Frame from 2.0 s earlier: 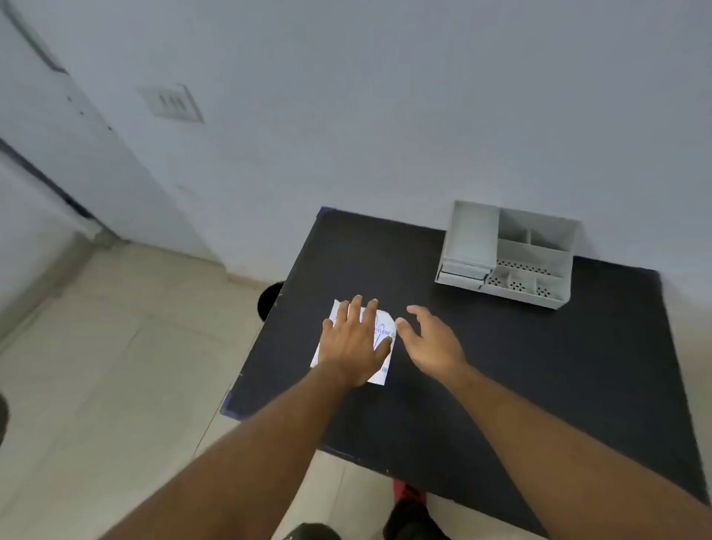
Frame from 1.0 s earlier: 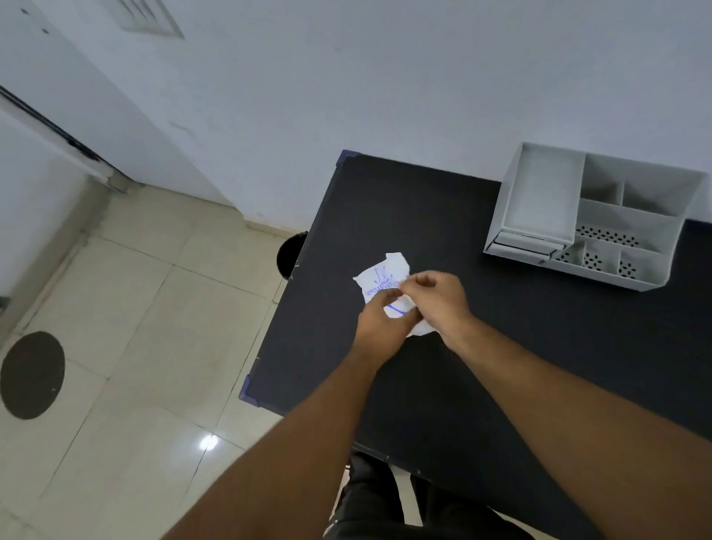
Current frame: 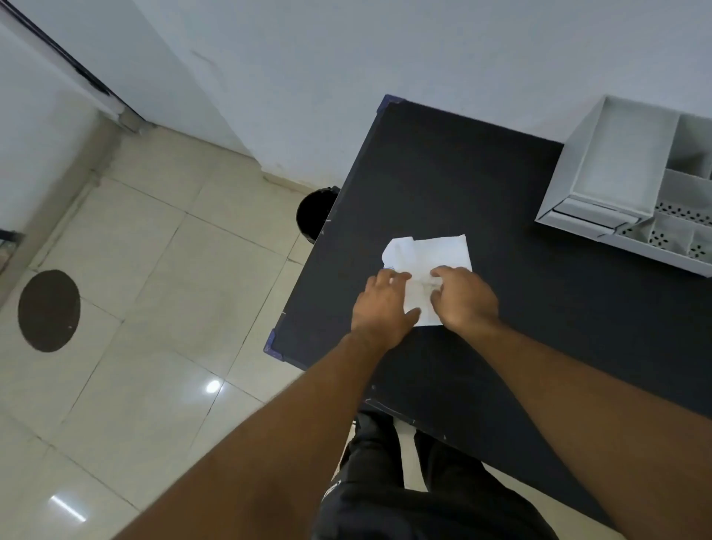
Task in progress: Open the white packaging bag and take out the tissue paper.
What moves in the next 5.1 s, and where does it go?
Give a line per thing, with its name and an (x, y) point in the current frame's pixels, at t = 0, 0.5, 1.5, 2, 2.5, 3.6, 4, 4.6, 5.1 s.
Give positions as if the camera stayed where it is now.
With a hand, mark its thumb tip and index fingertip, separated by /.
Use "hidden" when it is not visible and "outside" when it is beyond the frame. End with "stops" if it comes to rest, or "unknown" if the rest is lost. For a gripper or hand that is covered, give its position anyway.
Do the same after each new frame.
white packaging bag with blue print: (424, 276) (437, 266) (441, 256) (418, 278) (419, 279) (478, 252) (448, 272) (467, 239) (431, 249)
left hand: (417, 307)/(404, 270) (412, 293)/(412, 251) (436, 288)/(417, 256) (342, 277)/(337, 264) (399, 291)/(365, 251) (427, 268)/(433, 292) (391, 244)/(395, 249) (447, 205)/(448, 211) (397, 220)/(399, 232)
right hand: (440, 285)/(436, 266) (444, 283)/(444, 278) (423, 272)/(419, 277) (454, 272)/(470, 256) (438, 280)/(473, 249) (479, 261)/(477, 248) (476, 298)/(473, 302) (489, 294)/(500, 296) (495, 286)/(501, 286)

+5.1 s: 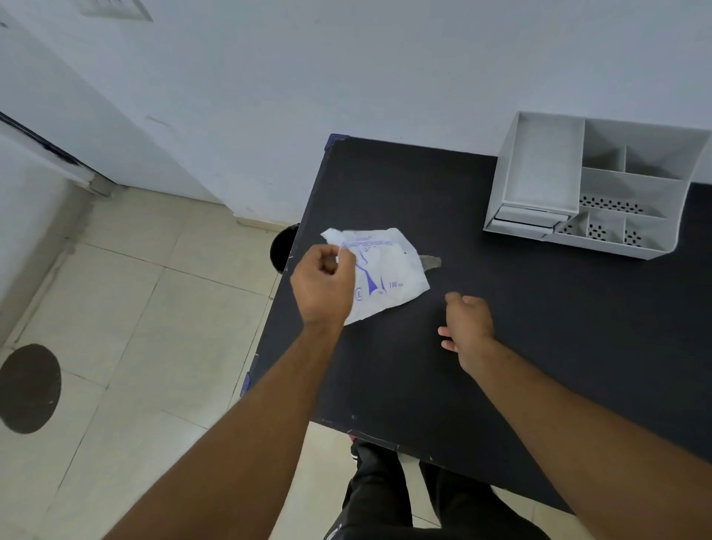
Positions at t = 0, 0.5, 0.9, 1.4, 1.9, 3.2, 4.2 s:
white packaging bag with blue print: (378, 273) (365, 274) (340, 283) (350, 281) (354, 283) (364, 284) (366, 281)
left hand: (343, 250)/(347, 261) (324, 244)/(328, 260) (304, 270)/(278, 263) (351, 312)/(323, 278) (382, 316)/(374, 267) (400, 332)/(388, 265) (386, 324)/(389, 252)
right hand: (452, 297)/(461, 296) (435, 289)/(442, 287) (420, 287)/(430, 281) (404, 289)/(395, 289) (407, 298)/(405, 296) (413, 282)/(412, 291) (425, 284)/(421, 282)

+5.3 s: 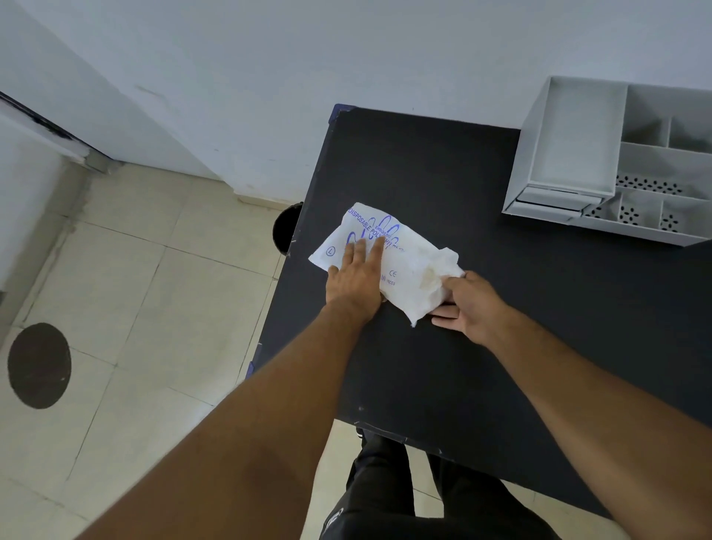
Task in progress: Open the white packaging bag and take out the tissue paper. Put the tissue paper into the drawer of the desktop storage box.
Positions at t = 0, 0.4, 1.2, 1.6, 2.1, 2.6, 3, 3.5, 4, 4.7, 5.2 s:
white packaging bag with blue print: (386, 262) (407, 231) (407, 233) (403, 231) (376, 252) (370, 269) (363, 269) (363, 267) (451, 303) stops
folded white tissue paper: hidden hidden hidden hidden (457, 280) (466, 291) (462, 283) (473, 282) (508, 242) (533, 226) (491, 194)
left hand: (380, 291)/(376, 236) (399, 274)/(402, 289) (381, 273)/(378, 277) (424, 276)/(440, 241) (427, 268)/(428, 239) (435, 271)/(412, 233) (421, 311)/(414, 241) (419, 316)/(413, 246) (488, 231)/(459, 236) (551, 217)/(509, 206) (493, 196)/(467, 182)
right hand: (443, 285)/(439, 276) (434, 278)/(431, 269) (424, 288)/(438, 264) (453, 271)/(449, 262) (477, 267)/(472, 253) (486, 279)/(481, 271) (489, 276)/(497, 265) (501, 275)/(502, 264) (530, 252)/(542, 238) (558, 243)/(564, 236) (580, 204)/(562, 210)

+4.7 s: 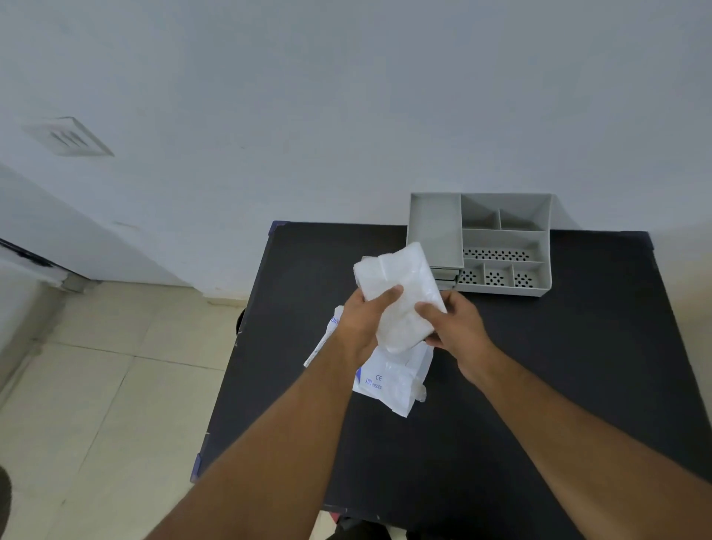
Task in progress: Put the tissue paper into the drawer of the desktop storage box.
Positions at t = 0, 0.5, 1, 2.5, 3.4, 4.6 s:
folded white tissue paper: (400, 295) (378, 275) (364, 265) (410, 286) (431, 309) (435, 295)
small gray plastic drawer: (445, 275) (445, 275) (434, 274) (433, 299) stops
left hand: (405, 288)/(388, 283) (377, 277)/(361, 269) (362, 265)/(349, 258) (408, 286)/(399, 273) (413, 292)/(405, 290) (429, 283)/(420, 270)
right hand: (418, 305)/(424, 300) (436, 275)/(430, 280) (422, 269)/(420, 273) (473, 320)/(459, 342) (450, 309)/(452, 304) (445, 292)/(453, 277)

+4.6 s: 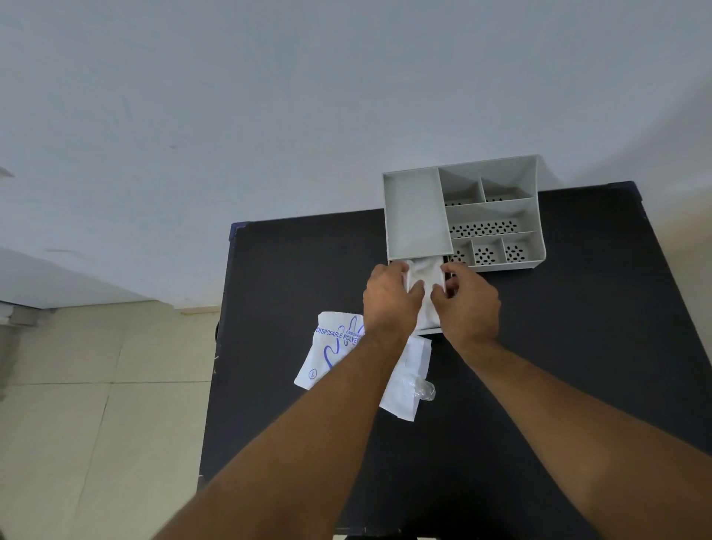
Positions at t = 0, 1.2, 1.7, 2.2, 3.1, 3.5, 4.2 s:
folded white tissue paper: (425, 289) (424, 282) (419, 283) (415, 269) (415, 266) (418, 267) (421, 276)
small gray plastic drawer: (425, 303) (425, 303) (425, 303) (415, 286) (419, 283) stops
left hand: (418, 278)/(405, 264) (412, 282)/(413, 269) (411, 290)/(399, 266) (395, 278)/(390, 287) (398, 275)/(392, 273) (399, 277)/(394, 279) (396, 286)/(405, 290)
right hand: (436, 286)/(443, 266) (434, 280)/(439, 270) (417, 304)/(424, 287) (399, 300)/(404, 277) (398, 292)/(413, 263) (397, 301)/(410, 279) (409, 308)/(414, 307)

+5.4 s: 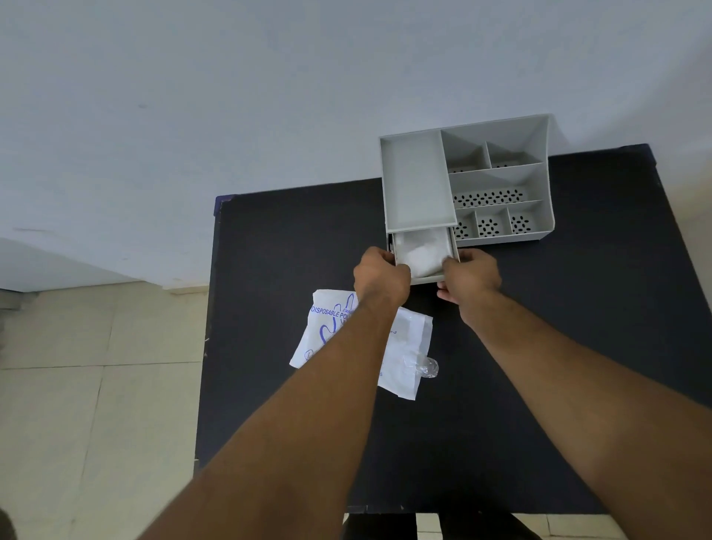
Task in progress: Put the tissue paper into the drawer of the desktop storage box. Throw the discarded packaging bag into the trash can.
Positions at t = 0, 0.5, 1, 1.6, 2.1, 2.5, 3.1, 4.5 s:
white packaging bag with blue print: (362, 340) (362, 340) (362, 340) (362, 340) (362, 340) (351, 385) (263, 447) outside
small gray plastic drawer: (424, 261) (425, 258) (422, 246) (421, 234) (421, 235) (421, 235) (421, 235) hidden
left hand: (399, 267)/(390, 257) (401, 254)/(395, 257) (403, 245)/(390, 246) (396, 249)/(388, 239) (398, 253)/(383, 244) (360, 301)/(352, 292) (327, 365)/(325, 363) outside
right hand: (447, 262)/(448, 256) (447, 246)/(449, 250) (437, 243)/(436, 244) (435, 238)/(457, 235) (431, 252)/(451, 243) (403, 328)/(418, 305) (350, 359)/(346, 352) outside

